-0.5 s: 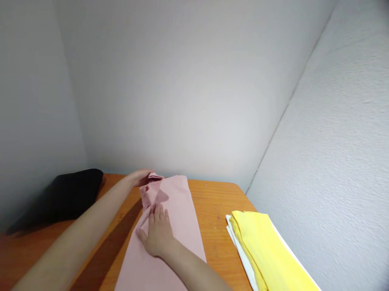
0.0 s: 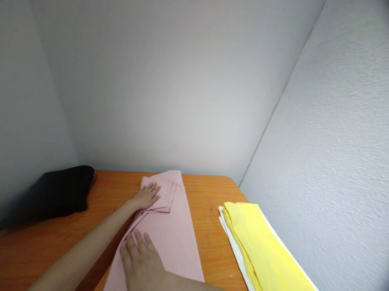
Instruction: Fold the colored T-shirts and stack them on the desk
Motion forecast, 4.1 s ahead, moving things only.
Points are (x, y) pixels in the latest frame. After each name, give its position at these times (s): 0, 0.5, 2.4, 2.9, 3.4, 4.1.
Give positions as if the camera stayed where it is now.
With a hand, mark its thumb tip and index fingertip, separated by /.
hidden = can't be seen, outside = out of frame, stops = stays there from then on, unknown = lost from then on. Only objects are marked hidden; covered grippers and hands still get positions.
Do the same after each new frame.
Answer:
pink T-shirt: (165, 234) (160, 231) outside outside outside (158, 260)
left hand: (159, 196)/(159, 188) (160, 187)/(162, 181) outside unknown
right hand: outside/(122, 243) outside/(121, 260) outside unknown

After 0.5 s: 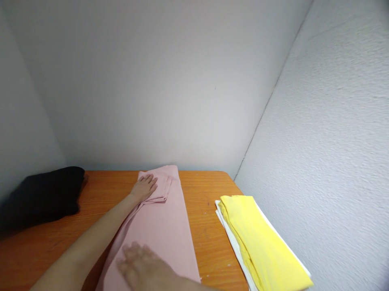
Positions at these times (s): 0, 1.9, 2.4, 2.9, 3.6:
pink T-shirt: (158, 228) outside outside outside (157, 256)
left hand: (156, 185)/(157, 179) outside unknown
right hand: outside/(118, 260) outside unknown

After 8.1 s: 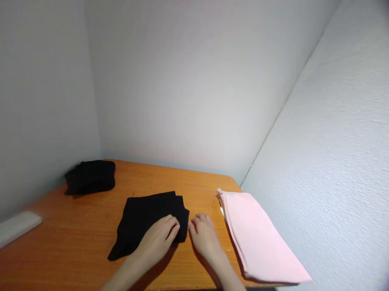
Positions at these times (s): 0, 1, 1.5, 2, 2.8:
black Chanel logo T-shirt: (149, 220) (157, 232) (168, 243) (168, 242) (166, 223)
left hand: (177, 227)/(177, 234) (133, 229)/(139, 222) (62, 203)/(68, 192) unknown
right hand: (193, 222)/(190, 224) (186, 222)/(181, 225) (267, 215)/(255, 202) (269, 166)/(263, 167) (186, 188)/(192, 183)

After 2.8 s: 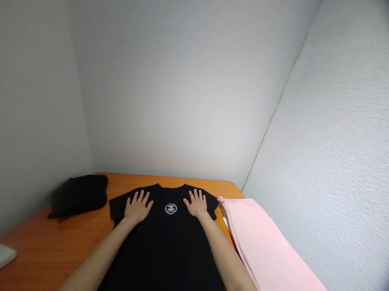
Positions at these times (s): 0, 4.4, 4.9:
black Chanel logo T-shirt: (165, 241) (142, 255) (157, 243)
right hand: (185, 199)/(191, 192) (146, 192)/(148, 188) (154, 202)/(162, 190)

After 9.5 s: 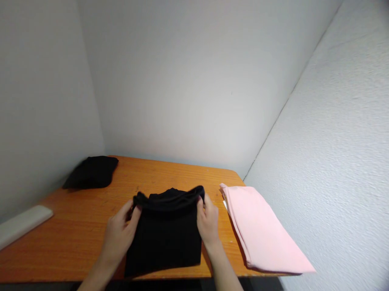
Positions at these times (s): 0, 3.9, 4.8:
black Chanel logo T-shirt: (165, 233) (264, 239) (264, 239)
black WE11DONE heart T-shirt: (92, 172) (137, 222) (140, 234)
left hand: (139, 208)/(141, 205) (149, 229)/(159, 224) (136, 244)/(140, 222)

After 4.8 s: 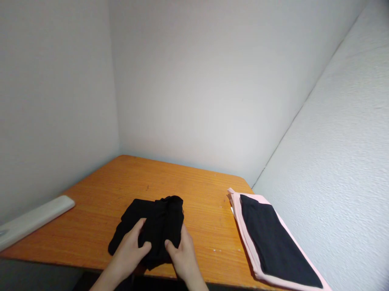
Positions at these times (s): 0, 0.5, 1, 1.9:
black WE11DONE heart T-shirt: (151, 231) (167, 240) (174, 248) (174, 225)
right hand: (169, 243)/(174, 217) (266, 267)/(258, 250) (262, 194)/(260, 189) (185, 193)/(185, 191)

